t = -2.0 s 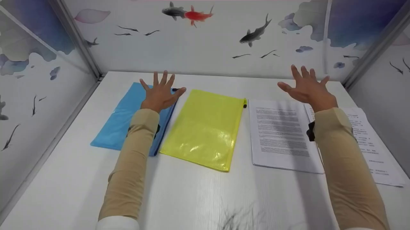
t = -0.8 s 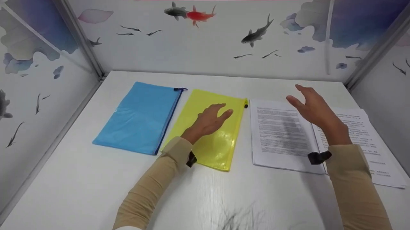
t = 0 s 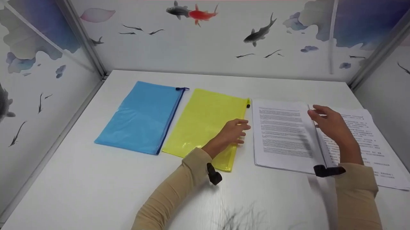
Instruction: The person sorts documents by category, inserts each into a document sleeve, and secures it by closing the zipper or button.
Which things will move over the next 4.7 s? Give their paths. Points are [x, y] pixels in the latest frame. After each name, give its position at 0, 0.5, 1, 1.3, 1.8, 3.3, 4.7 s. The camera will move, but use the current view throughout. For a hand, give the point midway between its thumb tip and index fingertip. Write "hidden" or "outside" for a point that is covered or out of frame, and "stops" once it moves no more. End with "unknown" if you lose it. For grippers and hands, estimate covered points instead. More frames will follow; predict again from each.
stack of English printed pages: [285, 134] [285, 134] [285, 134] [286, 133] [286, 133] [292, 113] [291, 113]
left hand: [252, 125] [255, 130] [258, 133] [259, 134] [257, 131] [239, 124] [237, 135]
right hand: [313, 109] [315, 120] [316, 126] [315, 129] [311, 129] [319, 114] [318, 114]

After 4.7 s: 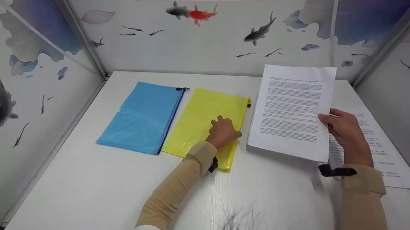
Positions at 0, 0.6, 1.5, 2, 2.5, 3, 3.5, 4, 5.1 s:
yellow zippered document sleeve: [205, 128] [204, 126] [202, 119] [208, 101] [209, 100] [207, 99] stops
stack of English printed pages: [292, 112] [290, 112] [287, 112] [286, 109] [282, 107] [273, 114] [272, 118] [268, 115] [264, 113]
left hand: [238, 134] [234, 131] [230, 123] [225, 114] [225, 111] [224, 110] [225, 112] stops
right hand: [320, 112] [318, 112] [315, 111] [314, 109] [309, 110] [299, 113] [296, 114] [294, 113] [294, 108]

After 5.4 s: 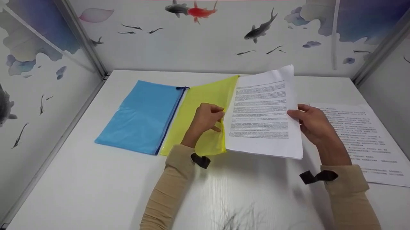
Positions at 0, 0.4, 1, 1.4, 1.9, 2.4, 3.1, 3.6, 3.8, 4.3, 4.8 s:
stack of English printed pages: [261, 112] [259, 113] [254, 115] [252, 114] [249, 113] [248, 113] [241, 113] [235, 111] [233, 111] [229, 112] [227, 109]
right hand: [291, 107] [286, 108] [280, 110] [284, 109] [283, 109] [282, 109] [273, 110] [266, 106] [264, 106] [258, 106] [250, 106]

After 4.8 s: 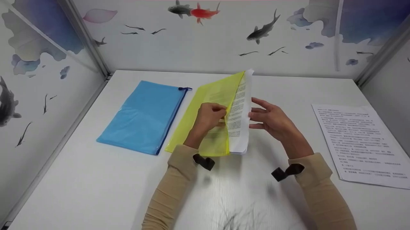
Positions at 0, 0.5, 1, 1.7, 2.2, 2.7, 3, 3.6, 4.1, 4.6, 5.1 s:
stack of English printed pages: [229, 110] [228, 106] [225, 100] [220, 99] [219, 100] [219, 99] [218, 98] [218, 98] [217, 100] stops
right hand: [252, 107] [247, 106] [243, 106] [237, 108] [237, 109] [241, 106] [246, 97] [252, 75] [249, 67] [248, 73] [249, 76]

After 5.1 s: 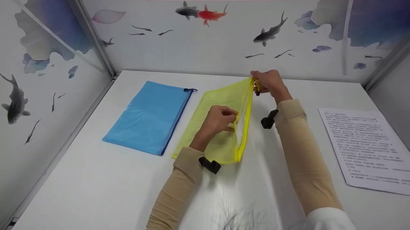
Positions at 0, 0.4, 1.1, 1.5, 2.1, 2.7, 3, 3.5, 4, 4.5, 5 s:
yellow zippered document sleeve: [219, 103] [213, 115] [216, 121] [217, 121] [217, 115] [219, 114] [218, 115] [220, 115] [223, 116] stops
stack of English printed pages: [222, 103] [214, 113] [217, 119] [218, 119] [218, 114] [220, 113] [219, 114] [221, 114] [223, 114] stops
left hand: [241, 117] [243, 122] [247, 130] [256, 114] [265, 99] [265, 95] [263, 96] [260, 100] [257, 111] [257, 121] [255, 133]
right hand: [255, 78] [256, 80] [256, 80] [257, 79] [258, 79] [258, 78] [259, 78] [260, 76] [261, 73] stops

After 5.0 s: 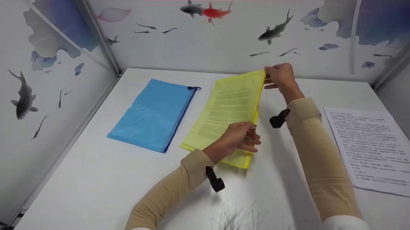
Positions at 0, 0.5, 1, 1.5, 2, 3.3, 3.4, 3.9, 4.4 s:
yellow zippered document sleeve: [227, 116] [230, 115] [232, 114] [234, 115] [237, 116] [232, 121] stops
stack of English printed pages: [227, 115] [230, 114] [232, 114] [234, 114] [237, 115] [231, 120] stops
left hand: [258, 132] [253, 144] [247, 161] [245, 176] [246, 189] [230, 162] [226, 157] [202, 131] [188, 117]
right hand: [266, 70] [269, 67] [273, 67] [277, 69] [281, 70] [295, 79] [298, 79] [321, 85] [343, 98]

